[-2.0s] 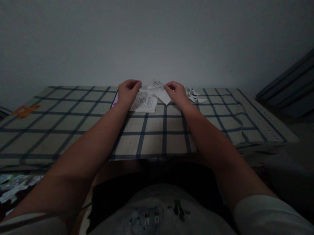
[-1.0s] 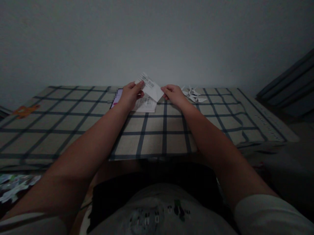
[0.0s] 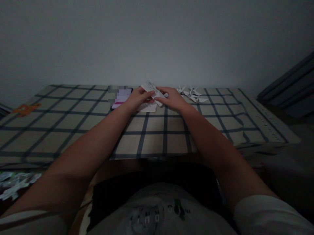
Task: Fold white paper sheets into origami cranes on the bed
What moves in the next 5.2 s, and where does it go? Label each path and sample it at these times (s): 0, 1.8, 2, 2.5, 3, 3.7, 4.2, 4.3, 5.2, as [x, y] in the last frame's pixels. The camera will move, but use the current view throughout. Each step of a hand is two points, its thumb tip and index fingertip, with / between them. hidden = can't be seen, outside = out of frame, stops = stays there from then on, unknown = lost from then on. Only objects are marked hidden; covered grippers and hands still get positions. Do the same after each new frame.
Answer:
left hand: [155, 93]/[155, 90] [149, 90]/[149, 86] [147, 90]/[148, 86] [146, 90]/[147, 89] [149, 83]/[154, 89] [155, 92]/[154, 94] [155, 95]/[152, 95] [155, 96]/[153, 95] [153, 93]/[151, 94]
right hand: [156, 99]/[154, 89] [163, 93]/[163, 75] [162, 94]/[159, 79] [157, 100]/[155, 99] [158, 95]/[160, 98] [157, 94]/[157, 94] [157, 93]/[158, 96] stops

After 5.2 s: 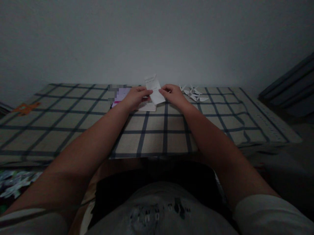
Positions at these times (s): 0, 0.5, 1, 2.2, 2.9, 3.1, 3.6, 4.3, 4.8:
white printed origami paper: [155, 90] [156, 90] [156, 91] [156, 97] [156, 97] [156, 97] [156, 96] [154, 92] [156, 91]
left hand: [153, 92]/[151, 93] [154, 91]/[152, 93] [153, 90]/[151, 93] [154, 90]/[152, 92] [151, 88]/[151, 88] [150, 87]/[150, 87] [152, 90]/[152, 90] [150, 88]/[150, 89] [154, 92]/[153, 96]

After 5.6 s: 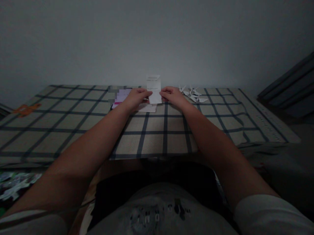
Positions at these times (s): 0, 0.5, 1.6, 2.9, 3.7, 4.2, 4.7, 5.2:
white printed origami paper: [155, 89] [155, 89] [158, 96] [156, 99] [156, 98] [156, 100] [155, 99] [156, 96]

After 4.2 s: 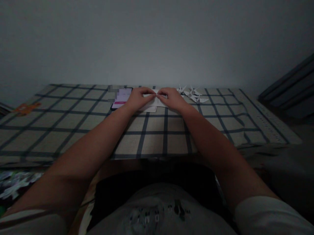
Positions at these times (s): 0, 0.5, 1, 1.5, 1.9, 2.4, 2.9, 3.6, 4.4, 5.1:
white printed origami paper: [156, 100] [156, 99] [156, 96] [159, 88] [159, 92] [156, 92] [155, 92] [155, 87] [157, 83] [154, 86]
left hand: [155, 96]/[154, 95] [153, 95]/[153, 94] [148, 92]/[148, 91] [152, 90]/[154, 94] [153, 92]/[152, 97] [157, 95]/[152, 96] [155, 94]/[152, 92] [149, 90]/[150, 88] [151, 90]/[153, 88] [153, 91]/[150, 91]
right hand: [157, 96]/[156, 98] [158, 95]/[158, 97] [162, 92]/[162, 94] [165, 84]/[165, 86] [161, 90]/[161, 84] [156, 99]/[155, 86] [162, 89]/[162, 93] [164, 86]/[165, 78] [163, 83]/[165, 91] [162, 89]/[163, 85]

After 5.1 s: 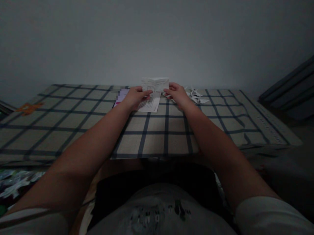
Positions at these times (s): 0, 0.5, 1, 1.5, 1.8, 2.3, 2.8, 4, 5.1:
white printed origami paper: [155, 87] [156, 91] [157, 92] [156, 93] [157, 93] [159, 94] [161, 97] [160, 99] [159, 100]
left hand: [154, 91]/[151, 92] [153, 97]/[151, 97] [154, 95]/[157, 97] [156, 95]/[155, 96] [157, 97]/[157, 94] [155, 97]/[158, 90] [158, 99]/[158, 88] [156, 97]/[155, 98] [157, 98]/[156, 98]
right hand: [163, 89]/[163, 86] [160, 91]/[163, 95] [160, 93]/[163, 96] [159, 95]/[161, 97] [161, 87]/[161, 88] [163, 92]/[162, 91] [159, 92]/[162, 93] [159, 92]/[161, 93] [159, 97]/[161, 97]

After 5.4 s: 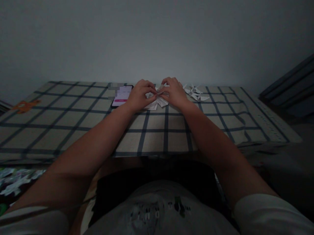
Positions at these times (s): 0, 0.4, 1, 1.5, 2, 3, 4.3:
white printed origami paper: [158, 97] [159, 97] [159, 97] [155, 87] [155, 90] [156, 96] [156, 94]
left hand: [157, 96]/[156, 96] [158, 96]/[157, 96] [159, 95]/[157, 95] [148, 86]/[147, 85] [150, 92]/[149, 79] [158, 94]/[159, 93] [156, 91]/[154, 95]
right hand: [156, 95]/[159, 93] [156, 94]/[159, 94] [158, 94]/[160, 93] [160, 86]/[164, 83] [159, 92]/[161, 95] [156, 94]/[159, 96] [159, 93]/[160, 96]

